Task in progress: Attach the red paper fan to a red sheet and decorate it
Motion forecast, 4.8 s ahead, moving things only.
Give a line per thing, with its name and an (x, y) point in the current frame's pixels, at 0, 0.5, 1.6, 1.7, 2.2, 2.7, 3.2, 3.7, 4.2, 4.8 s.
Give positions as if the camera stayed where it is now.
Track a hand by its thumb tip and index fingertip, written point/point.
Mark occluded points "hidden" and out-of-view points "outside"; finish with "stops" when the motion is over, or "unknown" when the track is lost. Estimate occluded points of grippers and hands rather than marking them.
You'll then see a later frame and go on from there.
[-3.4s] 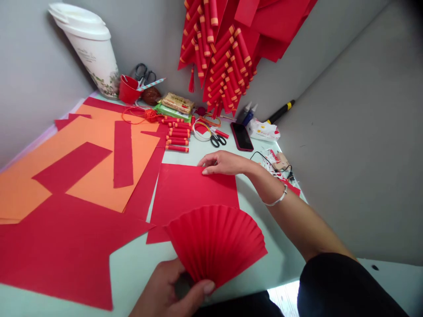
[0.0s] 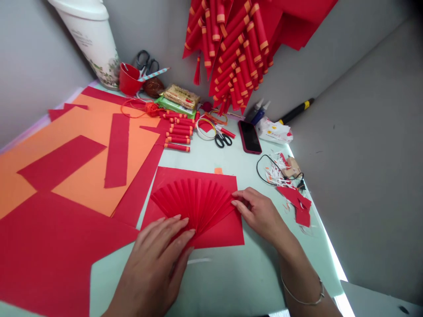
thin white strip: (200, 261) (200, 261) (200, 261) (200, 261) (200, 261) (206, 255) (202, 252) (198, 250) (204, 252) (203, 241)
left hand: (186, 248)/(195, 233) (188, 251)/(197, 235) (193, 252)/(200, 235) (193, 253)/(200, 235) (183, 247)/(197, 230) (182, 245)/(197, 229) (190, 248)/(198, 233) (178, 250)/(198, 231) stops
right hand: (235, 202)/(230, 198) (234, 201)/(230, 197) (242, 193)/(233, 186) (242, 193)/(233, 186) (199, 273)/(206, 264) (209, 263)/(211, 264) (250, 204)/(249, 201) (212, 257)/(211, 260) (252, 215)/(252, 219) (215, 258)/(211, 261)

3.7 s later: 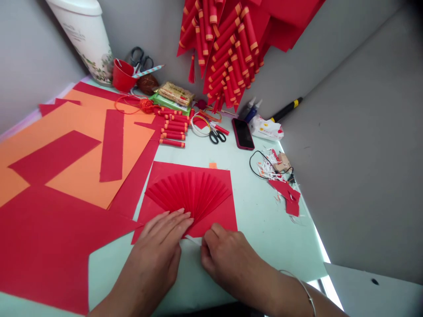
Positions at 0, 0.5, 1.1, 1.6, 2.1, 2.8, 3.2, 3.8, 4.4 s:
thin white strip: (193, 240) (199, 239) (198, 232) (201, 238) (189, 233) hidden hidden hidden hidden
left hand: (175, 239)/(194, 221) (175, 240)/(194, 221) (174, 241)/(194, 222) (179, 238)/(193, 220) (177, 239)/(190, 220) (177, 238)/(191, 220) (176, 241)/(191, 221) (182, 243)/(190, 225) (171, 233)/(175, 217)
right hand: (207, 246)/(206, 249) (244, 204)/(244, 208) (210, 246)/(206, 250) (218, 226)/(218, 226) (198, 241)/(198, 239) (228, 176)/(222, 170) (219, 165)/(216, 163) (205, 176)/(202, 174) (195, 223)/(194, 209)

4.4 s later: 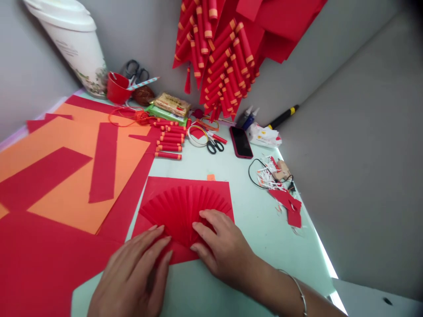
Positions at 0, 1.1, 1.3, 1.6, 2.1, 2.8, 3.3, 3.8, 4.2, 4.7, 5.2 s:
left hand: (168, 258)/(172, 239) (172, 257)/(176, 243) (171, 257)/(178, 243) (173, 257)/(181, 239) (173, 256)/(181, 240) (178, 258)/(180, 239) (177, 256)/(183, 238) (175, 257)/(183, 239) (176, 256)/(182, 238) (178, 266)/(186, 249) (179, 278)/(188, 262)
right hand: (195, 244)/(193, 228) (199, 245)/(193, 229) (200, 245)/(192, 229) (199, 245)/(192, 230) (200, 245)/(192, 230) (200, 244)/(193, 229) (200, 243)/(194, 228) (199, 245)/(193, 230) (199, 244)/(193, 230) (224, 199)/(221, 194) (209, 179)/(212, 178)

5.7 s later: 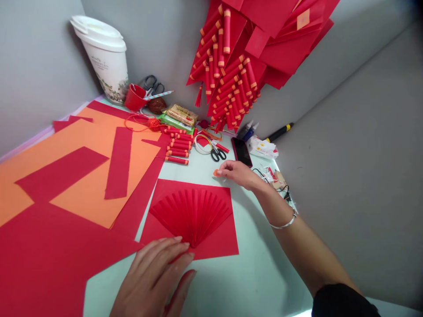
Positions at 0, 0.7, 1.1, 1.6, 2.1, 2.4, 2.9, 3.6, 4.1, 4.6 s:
stack of small orange paper squares: (217, 173) (199, 271) (194, 256) (196, 256) (193, 260) (193, 260) (182, 283) (185, 287) stops
small orange paper square: hidden hidden hidden hidden (189, 247) (189, 247) (185, 247) (178, 211) (172, 215) (170, 215)
left hand: (186, 272)/(193, 257) (203, 266)/(202, 271) (195, 258)/(193, 262) (195, 253)/(194, 261) (190, 251)/(188, 256) (197, 256)/(188, 257) (183, 276)/(175, 278) (185, 282)/(187, 290) (185, 281)/(187, 289) (184, 281)/(187, 286)
right hand: (218, 172)/(220, 174) (196, 264)/(194, 264) (200, 257)/(202, 249) (200, 255)/(204, 255) (199, 258)/(201, 257) (198, 253)/(202, 254) (189, 255)/(186, 249) (187, 215)/(175, 218) stops

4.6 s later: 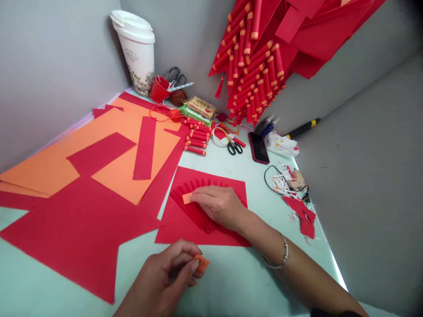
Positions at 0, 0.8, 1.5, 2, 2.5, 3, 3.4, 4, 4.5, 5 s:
stack of small orange paper squares: (202, 263) (206, 239) (213, 242) (214, 247) (214, 250) stops
small orange paper square: hidden hidden (208, 232) (219, 205) (206, 193) stops
left hand: (201, 257)/(202, 263) (211, 236)/(201, 229) (216, 240)/(209, 238) (219, 244)/(210, 244) (215, 246)/(209, 249) stops
right hand: (201, 199)/(190, 202) (209, 236)/(210, 238) (215, 228)/(215, 232) (227, 206)/(226, 208) (216, 192)/(212, 196) (215, 189)/(212, 194) (214, 189)/(212, 195) (207, 199)/(204, 192) (206, 196)/(202, 193) (209, 194)/(206, 191)

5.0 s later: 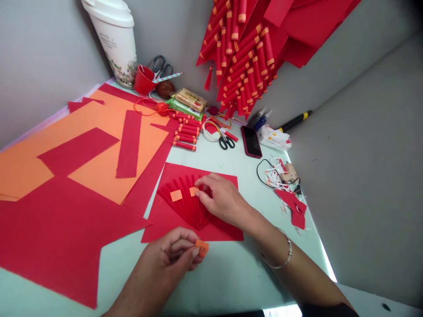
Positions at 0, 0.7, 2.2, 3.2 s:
stack of small orange paper squares: (202, 248) (201, 249) (198, 239) (203, 237)
left hand: (202, 247)/(198, 247) (203, 244)/(198, 247) (199, 238)/(191, 232) (206, 235)/(197, 235)
right hand: (198, 191)/(196, 188) (198, 192)/(197, 190) (207, 225)/(205, 226) (207, 227)/(207, 232)

